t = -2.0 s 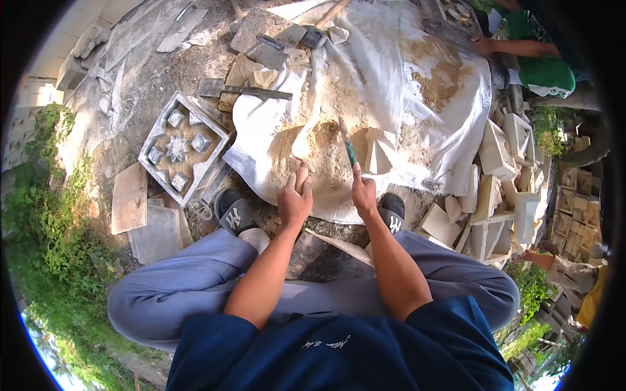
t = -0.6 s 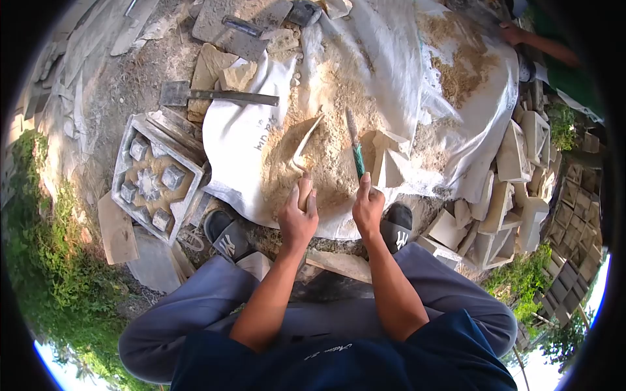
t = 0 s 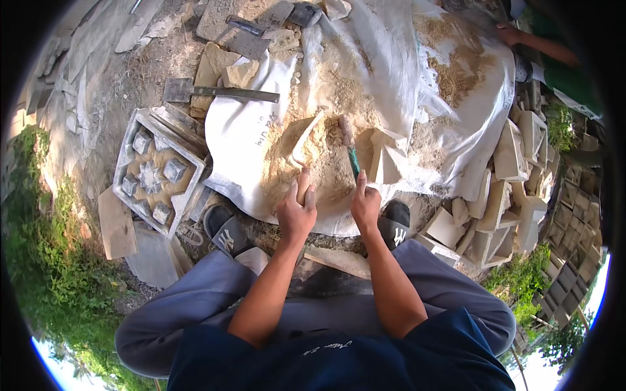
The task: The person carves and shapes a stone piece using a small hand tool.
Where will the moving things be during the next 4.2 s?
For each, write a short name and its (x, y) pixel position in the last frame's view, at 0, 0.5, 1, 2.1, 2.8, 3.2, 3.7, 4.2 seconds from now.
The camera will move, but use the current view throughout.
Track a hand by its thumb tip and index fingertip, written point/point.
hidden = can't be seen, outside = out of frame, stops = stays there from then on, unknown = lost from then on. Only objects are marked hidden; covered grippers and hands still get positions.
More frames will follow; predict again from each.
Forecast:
green-handled metal scraper: (350, 147) (348, 145) (344, 140) (341, 147) (341, 154) (337, 155) (347, 151) (361, 161)
right hand: (361, 171)/(361, 203) (360, 170)/(359, 199) (358, 171)/(357, 201) (357, 175)/(359, 205) (356, 181)/(357, 210) (353, 183)/(357, 211) (360, 184)/(361, 211) (366, 191)/(362, 214)

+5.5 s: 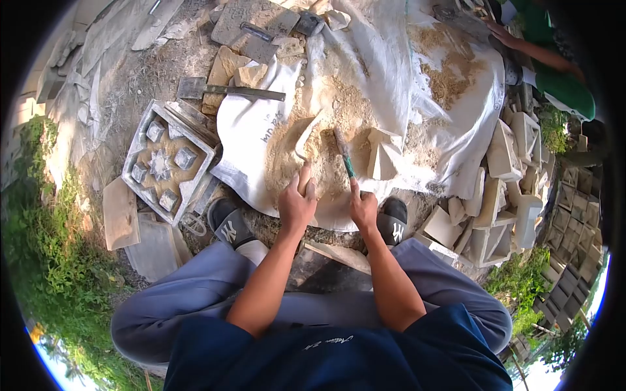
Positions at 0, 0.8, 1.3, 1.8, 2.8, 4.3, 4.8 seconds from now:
green-handled metal scraper: (344, 153) (341, 149) (340, 150) (344, 163) (346, 168) (327, 110) (321, 136)
wooden-handled trowel: (301, 147) (300, 146) (301, 148) (294, 160) (296, 165) (269, 168) (266, 166)
left hand: (313, 180)/(304, 175) (311, 178)/(302, 174) (312, 182)/(303, 176) (305, 191)/(298, 189) (306, 197)/(298, 194) (285, 197)/(276, 190) (285, 196)/(274, 189)
right hand: (352, 179)/(356, 206) (352, 177)/(356, 205) (348, 176)/(344, 197) (353, 184)/(350, 197) (355, 190)/(359, 201) (335, 143)/(338, 157) (331, 155)/(339, 169)

